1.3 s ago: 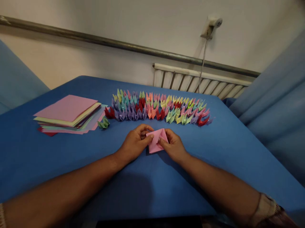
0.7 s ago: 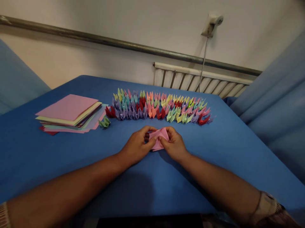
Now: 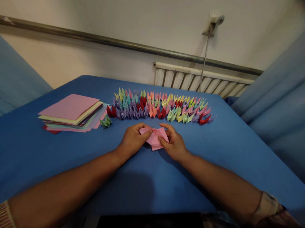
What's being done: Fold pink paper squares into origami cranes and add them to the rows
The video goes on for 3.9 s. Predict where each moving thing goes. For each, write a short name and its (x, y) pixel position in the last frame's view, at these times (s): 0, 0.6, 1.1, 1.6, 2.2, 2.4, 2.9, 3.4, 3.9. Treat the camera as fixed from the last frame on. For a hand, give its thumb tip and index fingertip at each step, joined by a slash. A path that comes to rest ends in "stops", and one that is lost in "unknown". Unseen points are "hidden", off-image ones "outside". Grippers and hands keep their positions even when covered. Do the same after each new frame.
left hand: (153, 131)/(153, 131) (154, 133)/(152, 133) (154, 133)/(153, 132) (152, 135)/(154, 133) (149, 129)/(151, 125) (146, 125)/(148, 122) (152, 126)/(149, 128) (145, 120)/(151, 124) (154, 128)/(152, 130)
right hand: (160, 139)/(159, 126) (158, 141)/(156, 132) (158, 142)/(157, 132) (155, 141)/(156, 129) (158, 140)/(154, 138) (161, 137)/(156, 137) (161, 137)/(156, 139) (158, 138)/(160, 140) (159, 137)/(159, 135)

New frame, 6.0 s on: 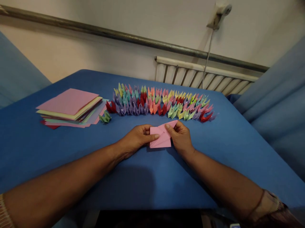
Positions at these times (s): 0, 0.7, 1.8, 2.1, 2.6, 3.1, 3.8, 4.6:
partly folded pink origami paper: (162, 136) (152, 138) (157, 138) (157, 138) (158, 138) (158, 137) (160, 138) (161, 138)
left hand: (162, 137)/(160, 133) (147, 138)/(150, 129) (159, 139)/(156, 140) (158, 138)/(154, 140) (158, 138)/(154, 140) (158, 138)/(155, 140) (163, 138)/(161, 137) (159, 139)/(157, 140)
right hand: (166, 125)/(167, 127) (161, 136)/(161, 136) (174, 150)/(165, 141) (173, 150)/(162, 141) (171, 150)/(162, 140) (172, 150)/(168, 138) (168, 153)/(163, 137) (170, 152)/(169, 139)

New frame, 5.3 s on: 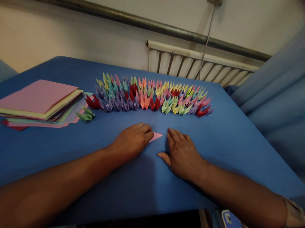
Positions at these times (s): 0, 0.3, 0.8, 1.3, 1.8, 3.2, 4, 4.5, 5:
left hand: (151, 139)/(151, 139) (153, 139)/(154, 137) (155, 141)/(157, 137) (155, 139)/(158, 137) (155, 140)/(158, 138) (153, 137)/(153, 136) stops
right hand: (159, 153)/(166, 134) (158, 151)/(159, 132) (160, 154)/(158, 139) (160, 153)/(158, 136) (160, 153)/(157, 136) (159, 154)/(158, 137) (156, 154)/(164, 134) (157, 153)/(163, 133) (155, 154)/(159, 134)

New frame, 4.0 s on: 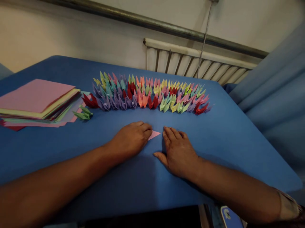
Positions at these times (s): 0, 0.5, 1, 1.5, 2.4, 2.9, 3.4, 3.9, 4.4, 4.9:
partly folded pink origami paper: (152, 134) (152, 134) (151, 134) (146, 135) (146, 136) (147, 135) (148, 136) (151, 136) (151, 135) (148, 133)
left hand: (150, 139)/(151, 137) (149, 139)/(152, 136) (148, 138)/(150, 136) (143, 140)/(144, 139) (143, 139)/(144, 140) (140, 139)/(144, 140) (146, 138)/(149, 135) (148, 137)/(150, 135) (150, 139)/(152, 136) (145, 151)/(153, 137)
right hand: (154, 152)/(163, 132) (156, 151)/(161, 132) (153, 152)/(158, 132) (152, 149)/(155, 129) (153, 147)/(154, 129) (156, 147)/(163, 128) (158, 148)/(162, 132) (159, 148)/(155, 135) (159, 148)/(161, 132) (158, 143)/(158, 130)

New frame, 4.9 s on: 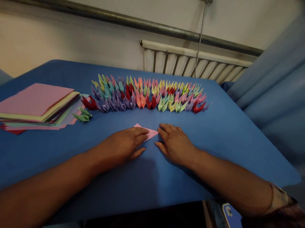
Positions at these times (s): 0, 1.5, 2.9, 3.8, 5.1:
left hand: (144, 150)/(152, 137) (151, 137)/(152, 137) (148, 137)/(150, 133) (147, 135)/(149, 132) (149, 137)/(152, 135)
right hand: (157, 142)/(157, 130) (160, 141)/(155, 133) (159, 148)/(153, 137) (159, 148)/(152, 137) (159, 148)/(157, 133)

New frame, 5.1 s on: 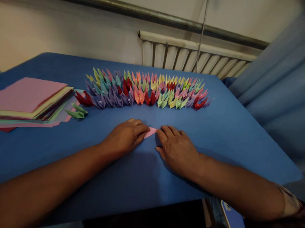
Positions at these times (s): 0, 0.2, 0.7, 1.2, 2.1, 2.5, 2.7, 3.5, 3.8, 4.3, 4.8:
right hand: (158, 146)/(156, 131) (157, 147)/(153, 131) (157, 147)/(157, 130) (157, 147)/(153, 131) (157, 147)/(157, 132) (155, 147)/(157, 127) (151, 148)/(154, 128) (153, 149)/(155, 129) (155, 148)/(162, 130) (154, 153)/(159, 130) (152, 151)/(155, 129)

